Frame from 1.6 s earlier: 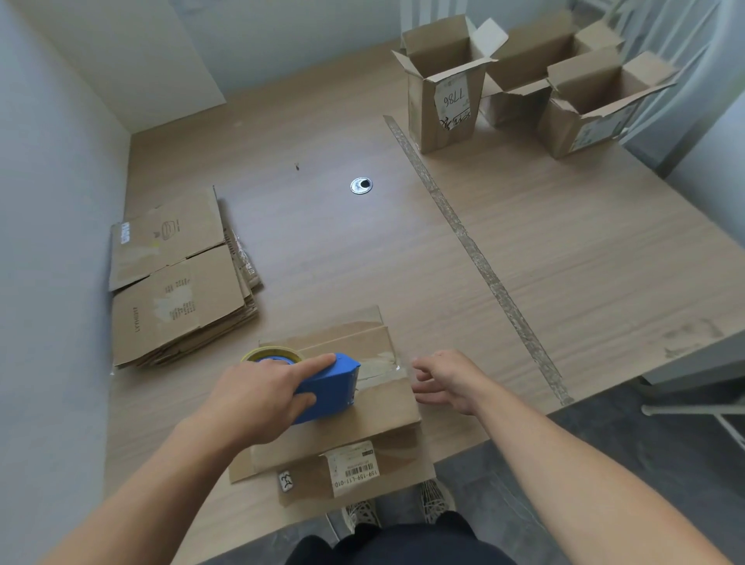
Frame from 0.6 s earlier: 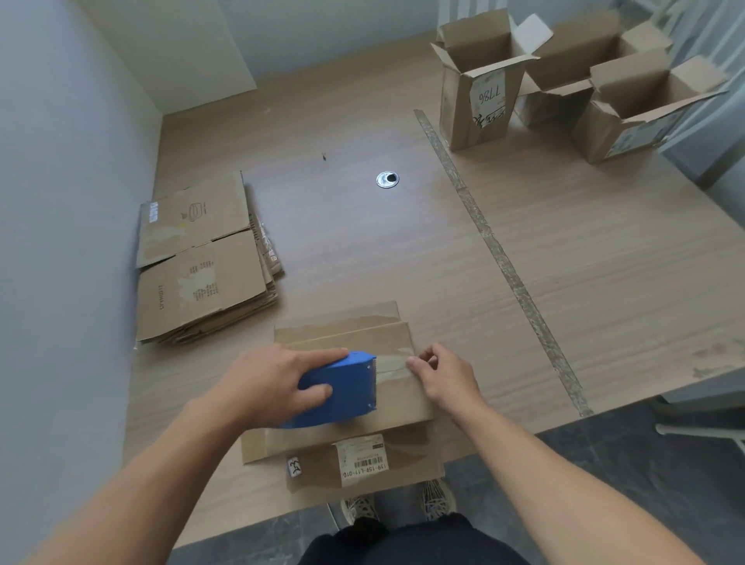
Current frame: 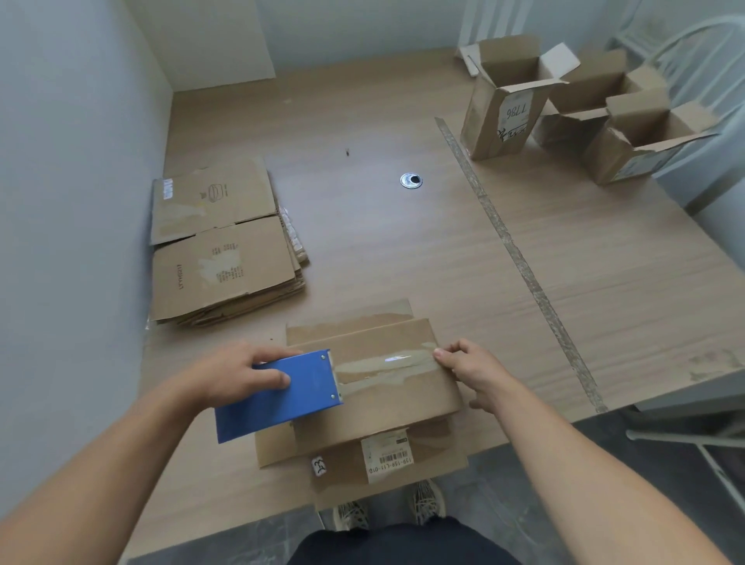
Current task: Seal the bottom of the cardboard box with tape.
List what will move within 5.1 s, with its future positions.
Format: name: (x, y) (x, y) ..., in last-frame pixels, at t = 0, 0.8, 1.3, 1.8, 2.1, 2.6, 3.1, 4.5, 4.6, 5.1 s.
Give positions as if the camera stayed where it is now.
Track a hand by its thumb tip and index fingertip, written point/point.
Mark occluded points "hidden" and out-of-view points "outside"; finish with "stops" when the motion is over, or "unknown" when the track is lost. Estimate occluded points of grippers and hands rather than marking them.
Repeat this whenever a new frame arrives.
blue tape dispenser: (279, 395) (263, 405) (247, 400) (236, 421) (239, 433) (240, 437) (224, 446) (151, 534) (154, 535) (204, 499)
cardboard box with taped seam: (368, 393) (349, 399) (338, 398) (326, 404) (326, 408) (325, 408) (320, 412) (310, 426) (311, 426) (313, 417)
left hand: (288, 380)/(313, 362) (268, 385)/(293, 368) (244, 379)/(278, 362) (243, 397)/(272, 382) (248, 413)/(277, 391) (251, 417)/(279, 392) (237, 426)/(270, 394) (159, 513)/(195, 479) (162, 510)/(198, 479) (212, 480)/(239, 451)
right hand: (434, 350)/(441, 357) (387, 380)/(399, 362) (380, 371)/(391, 346) (393, 367)/(386, 360) (401, 378)/(391, 369) (394, 391)/(388, 370) (354, 415)/(352, 367) (351, 414)/(347, 374) (353, 413)/(348, 374) (352, 401)/(344, 365)

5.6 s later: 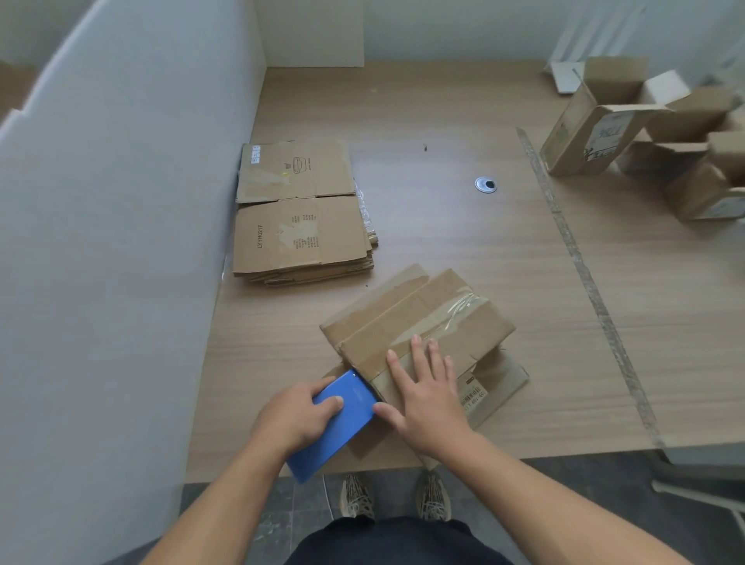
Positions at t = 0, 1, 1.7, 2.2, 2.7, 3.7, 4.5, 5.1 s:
blue tape dispenser: (328, 425) (316, 389) (320, 380) (338, 358) (346, 366) (335, 382) (332, 350) (335, 352)
cardboard box with taped seam: (423, 345) (433, 324) (431, 321) stops
left hand: (337, 397)/(342, 379) (317, 372)/(313, 340) (324, 375)/(315, 332) (336, 375)/(337, 319) (351, 393)/(361, 353) (328, 387)/(351, 343) (346, 343)/(369, 330) (351, 346)/(369, 335)
right hand: (375, 403)/(391, 347) (399, 394)/(414, 348) (412, 403)/(424, 355) (412, 349)/(417, 319) (391, 347)/(382, 307) (492, 370)/(493, 381) (479, 384)/(478, 400) (469, 389)/(459, 402)

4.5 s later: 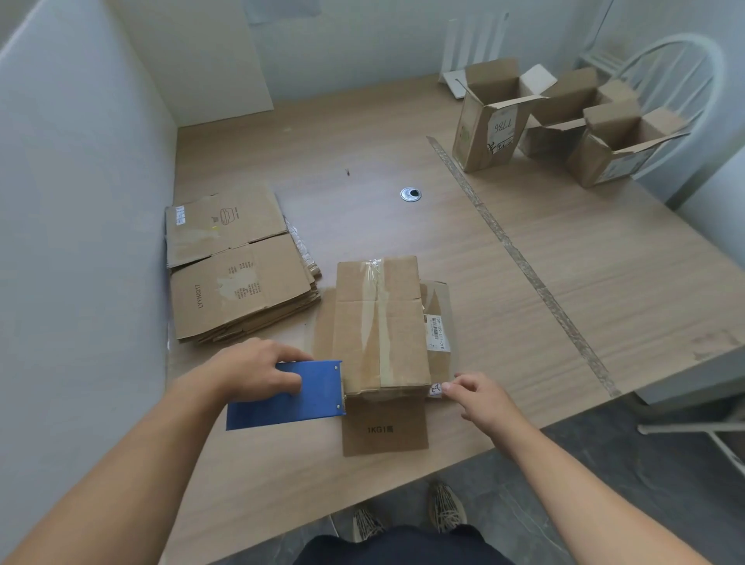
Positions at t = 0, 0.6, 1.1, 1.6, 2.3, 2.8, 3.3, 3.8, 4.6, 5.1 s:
blue tape dispenser: (286, 394) (291, 396) (291, 394) (291, 394) (291, 396) (261, 400) (282, 400) (301, 390) (256, 428) (267, 424)
left hand: (297, 384)/(321, 363) (304, 385)/(324, 368) (305, 382)/(322, 364) (306, 384)/(324, 365) (301, 385)/(323, 370) (263, 391)/(294, 376) (289, 389)/(306, 380) (289, 390)/(295, 365) (320, 405)/(309, 367) (351, 396)/(350, 383)
right hand: (441, 385)/(443, 401) (433, 393)/(428, 408) (431, 382)/(445, 389) (408, 367)/(435, 346) (369, 400)/(360, 363) (372, 404)/(364, 370) (370, 408)/(362, 371) (371, 399)/(358, 365) (411, 387)/(406, 361) (420, 395)/(408, 364)

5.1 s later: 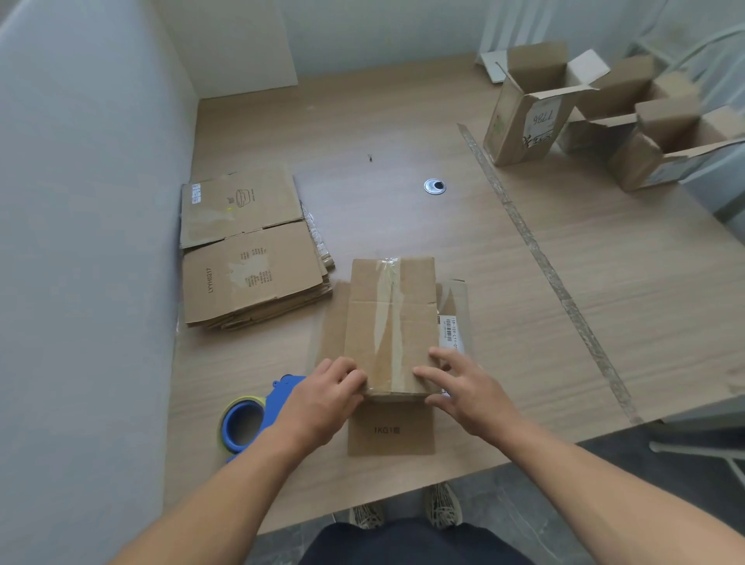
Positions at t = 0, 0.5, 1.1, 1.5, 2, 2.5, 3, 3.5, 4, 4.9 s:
cardboard box with taped seam: (392, 335) (392, 335) (393, 335) (394, 333) (396, 330) (416, 321) (465, 316) (461, 326) (493, 369) (453, 346)
left hand: (356, 399)/(356, 386) (374, 406)/(374, 377) (343, 411)/(374, 374) (350, 406)/(375, 366) (360, 387)/(357, 364) (378, 370)/(363, 352) (471, 392)/(440, 355) (435, 375)/(426, 343) (462, 375)/(441, 330) (421, 396)/(408, 355)
right hand: (427, 405)/(417, 372) (435, 407)/(421, 372) (442, 404)/(421, 369) (433, 401)/(423, 365) (421, 383)/(422, 369) (456, 364)/(461, 351) (513, 337)/(543, 314) (484, 358)/(484, 321) (535, 379)/(511, 349) (477, 361)/(460, 338)

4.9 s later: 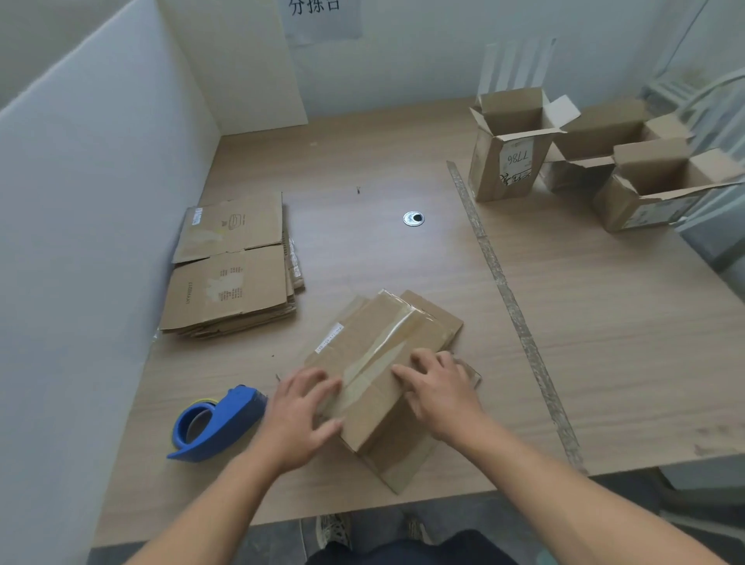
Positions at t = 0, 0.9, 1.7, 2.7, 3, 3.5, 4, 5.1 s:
blue tape dispenser: (218, 424) (221, 420) (245, 427) (273, 388) (299, 388) (309, 390) (312, 398) (307, 389)
cardboard box with taped seam: (380, 370) (368, 345) (362, 346) (376, 341) stops
left hand: (342, 417)/(341, 376) (253, 397)/(236, 360) (252, 442)/(254, 399) (259, 418)/(288, 389) (271, 408)/(318, 394) (269, 402)/(332, 401) (274, 404)/(340, 412) (267, 402)/(323, 398)
right hand: (405, 389)/(393, 365) (400, 398)/(373, 364) (389, 407)/(374, 368) (334, 385)/(312, 364) (350, 384)/(331, 367) (360, 381)/(348, 370) (359, 382)/(333, 383) (364, 398)/(368, 404)

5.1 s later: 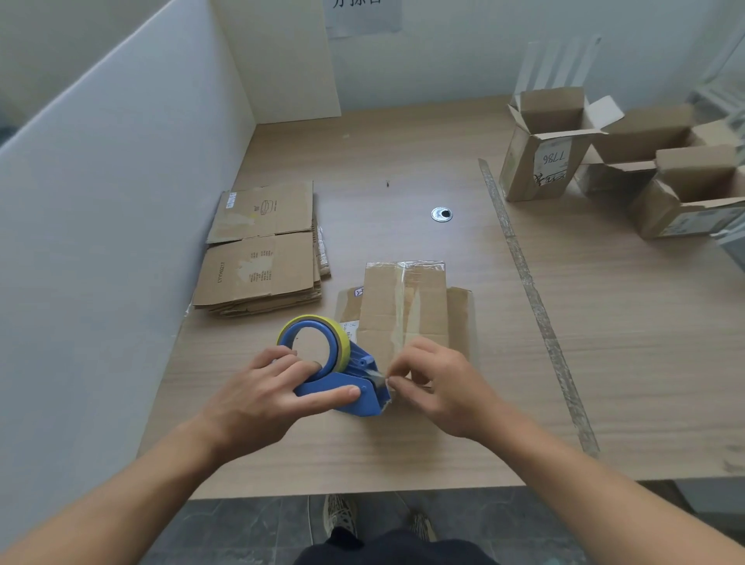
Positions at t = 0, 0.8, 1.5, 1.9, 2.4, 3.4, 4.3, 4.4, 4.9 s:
blue tape dispenser: (333, 368) (301, 387) (333, 350) (341, 374) (301, 389) (326, 388) (333, 382) (332, 382) (311, 382)
left hand: (297, 376)/(351, 376) (290, 391)/(319, 350) (316, 368)/(349, 355) (320, 395)/(352, 360) (296, 387)/(331, 357) (334, 376)/(357, 363) (342, 369)/(365, 360) (341, 370)/(363, 360) (315, 373)/(342, 363)
right hand: (391, 380)/(394, 385) (462, 346)/(468, 359) (393, 346)/(394, 347) (405, 361)/(412, 370) (451, 380)/(456, 396) (440, 383)/(470, 396) (444, 391)/(451, 376) (433, 398)/(420, 373) (430, 400)/(406, 374)

